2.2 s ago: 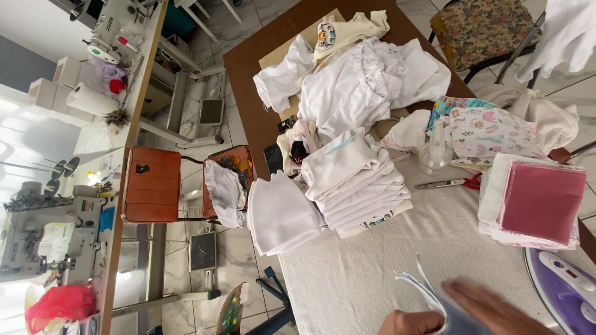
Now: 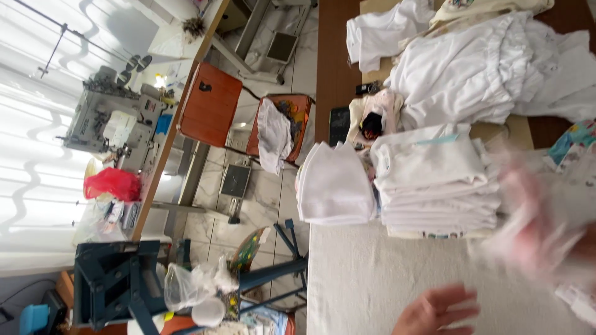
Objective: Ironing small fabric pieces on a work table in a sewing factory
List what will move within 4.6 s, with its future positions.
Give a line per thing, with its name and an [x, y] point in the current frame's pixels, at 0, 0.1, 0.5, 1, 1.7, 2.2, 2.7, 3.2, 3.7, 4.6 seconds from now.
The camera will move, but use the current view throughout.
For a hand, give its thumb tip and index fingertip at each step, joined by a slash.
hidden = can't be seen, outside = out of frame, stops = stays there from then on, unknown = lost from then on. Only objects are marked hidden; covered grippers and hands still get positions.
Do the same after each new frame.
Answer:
purple and white iron: outside outside outside outside outside outside outside [370, 289] [430, 325] [383, 313]
heart-print fabric piece: hidden hidden hidden [366, 298] [402, 301] outside [371, 315] [345, 309] stops
pale pink dotted fabric piece: hidden [489, 271] [421, 310] [436, 287] [513, 291] [516, 273] stops
left hand: [430, 304]/[456, 286] [399, 278]/[445, 257] [409, 332]/[399, 291] [352, 318]/[343, 312] [362, 312]/[358, 306] outside/[403, 326] [338, 297]/[330, 292] [297, 321]/[297, 315] outside/[305, 330] [304, 330]/[300, 328]

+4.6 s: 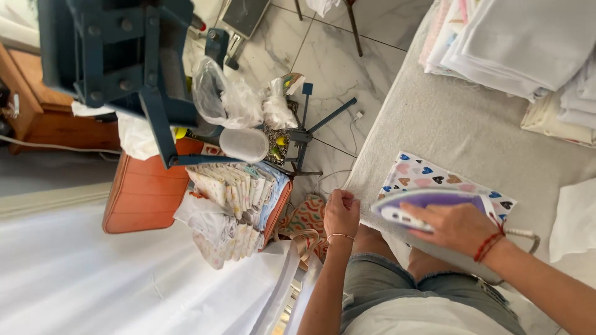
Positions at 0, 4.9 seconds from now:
purple and white iron: [433, 210] outside
left hand: [355, 203]/[351, 200] [446, 153]/[441, 151]
right hand: [412, 234]/[401, 206] outside

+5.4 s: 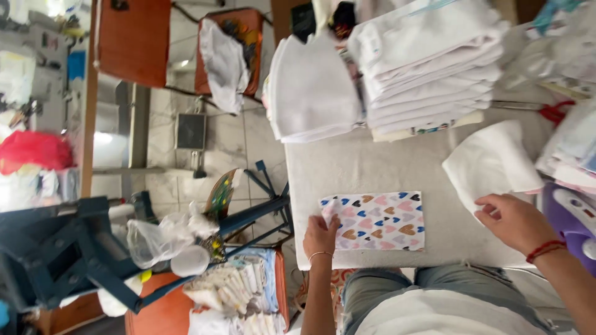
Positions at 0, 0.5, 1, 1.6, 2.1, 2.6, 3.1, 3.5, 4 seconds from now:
purple and white iron: [570, 223] [570, 223] [570, 223] [570, 223] [570, 223] [574, 234] [448, 218] [436, 228] [426, 200]
heart-print fabric piece: [374, 221] [334, 198] [328, 224] stops
pale pink dotted fabric piece: [489, 166] [482, 167] [397, 219] [410, 212] [318, 193] [460, 236] [397, 228] stops
pink fabric piece: hidden hidden [434, 213] [435, 185] [333, 181] [323, 184] stops
left hand: [337, 218]/[326, 226] [286, 186]/[277, 173] [375, 205]/[390, 202] [405, 205]/[404, 201] [318, 203]/[322, 209] [410, 214]/[402, 191] [374, 198]/[369, 185] [354, 234]/[353, 225] [359, 237]/[361, 234]
right hand: [480, 213]/[477, 207] [500, 160]/[522, 141] [450, 231]/[440, 223] [437, 221]/[438, 200] [459, 218]/[453, 201] [570, 227]/[589, 206] [438, 228]/[439, 200] [430, 251]/[416, 221] [416, 202]/[426, 175]

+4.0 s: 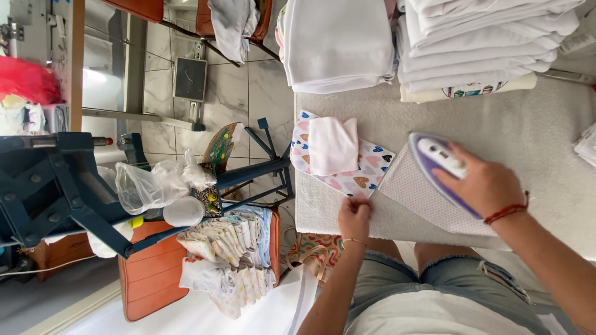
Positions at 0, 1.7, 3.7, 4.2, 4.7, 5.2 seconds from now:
purple and white iron: [449, 172] [556, 188] hidden [516, 202] [450, 205] [455, 178]
left hand: [364, 207]/[367, 204] [373, 173]/[369, 169] [400, 192]/[403, 184] [388, 188]/[395, 155] [356, 193]/[355, 175] [349, 202]/[350, 183]
right hand: [436, 173]/[451, 145] [523, 201]/[532, 184] unknown

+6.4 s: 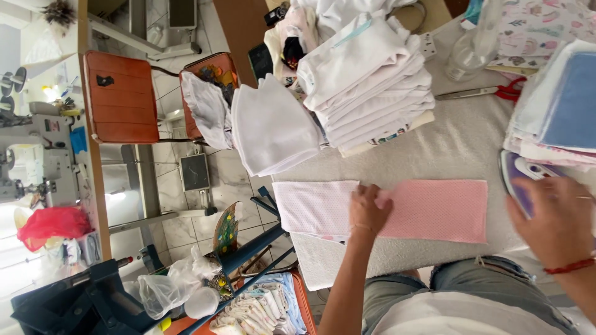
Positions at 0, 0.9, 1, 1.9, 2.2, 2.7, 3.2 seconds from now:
purple and white iron: [533, 181] hidden hidden hidden hidden hidden [520, 189]
pink fabric piece: [434, 210] [297, 205] [296, 206] [301, 215] [302, 214] [347, 207] [403, 227]
left hand: [389, 204]/[381, 197] [275, 191]/[270, 189] [274, 190]/[269, 188] [289, 202]/[276, 209] [291, 216]/[286, 216] unknown
right hand: [510, 197]/[518, 175] [347, 195]/[354, 184] [345, 197]/[352, 191] [358, 213]/[355, 190] [349, 216]/[344, 189] [400, 237]/[392, 209] [451, 231]/[434, 229]

